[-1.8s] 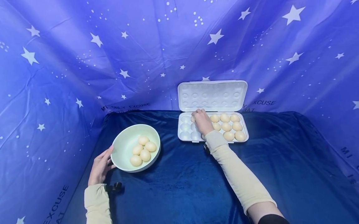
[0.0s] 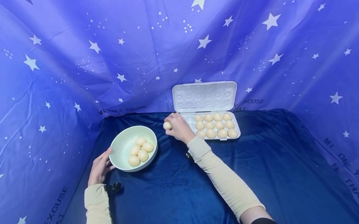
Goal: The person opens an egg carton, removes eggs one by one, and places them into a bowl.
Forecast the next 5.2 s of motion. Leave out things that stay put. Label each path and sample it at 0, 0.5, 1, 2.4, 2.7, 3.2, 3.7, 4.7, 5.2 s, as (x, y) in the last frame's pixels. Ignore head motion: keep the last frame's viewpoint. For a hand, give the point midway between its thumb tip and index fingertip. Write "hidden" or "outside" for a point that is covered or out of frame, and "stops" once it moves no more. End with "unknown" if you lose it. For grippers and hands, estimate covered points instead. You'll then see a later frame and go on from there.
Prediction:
beige egg: (168, 126) (151, 133) (148, 140) hidden hidden (148, 146) stops
right hand: (171, 126) (153, 135) (152, 142) (151, 145) (153, 144) (153, 141) (174, 126) (203, 125) (202, 125)

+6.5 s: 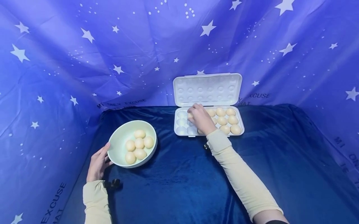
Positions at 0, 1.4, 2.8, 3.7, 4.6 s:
beige egg: (191, 116) (146, 142) (146, 137) stops
right hand: (192, 115) (151, 144) (160, 139) (207, 131) (205, 131)

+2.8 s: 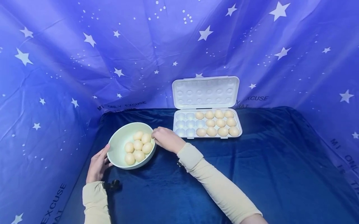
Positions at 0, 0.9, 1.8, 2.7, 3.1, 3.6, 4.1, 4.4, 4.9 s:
beige egg: (201, 132) (200, 132) (200, 132) (187, 126) (167, 129) (148, 137) (145, 149) (144, 152) (143, 154)
right hand: (159, 140) (206, 132) (204, 133) (188, 124) (170, 128) (149, 137) (148, 153) stops

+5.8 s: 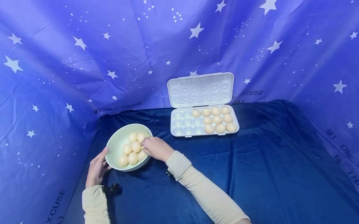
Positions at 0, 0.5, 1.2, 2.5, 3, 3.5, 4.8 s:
beige egg: (196, 113) (196, 113) (196, 112) (194, 113) (194, 112) (173, 112) (144, 137)
right hand: (147, 149) (160, 131) (193, 113) (200, 114) (198, 112) (176, 110) (147, 139)

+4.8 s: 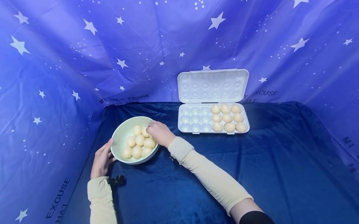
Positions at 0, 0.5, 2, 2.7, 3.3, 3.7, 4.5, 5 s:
beige egg: (217, 118) (217, 118) (215, 117) (215, 113) (209, 114) (194, 119) (154, 133) (146, 133)
right hand: (155, 134) (152, 132) (219, 116) (219, 112) (212, 115) (197, 120) (157, 134) (148, 135)

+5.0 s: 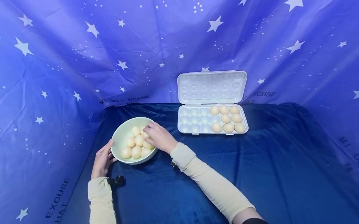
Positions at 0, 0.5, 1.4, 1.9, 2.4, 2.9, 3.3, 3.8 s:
beige egg: (217, 128) (217, 128) (217, 128) (217, 128) (216, 127) (215, 127) (215, 127) (214, 120)
right hand: (148, 135) (147, 137) (171, 133) (194, 128) (216, 128) (220, 128) (219, 127) (216, 120)

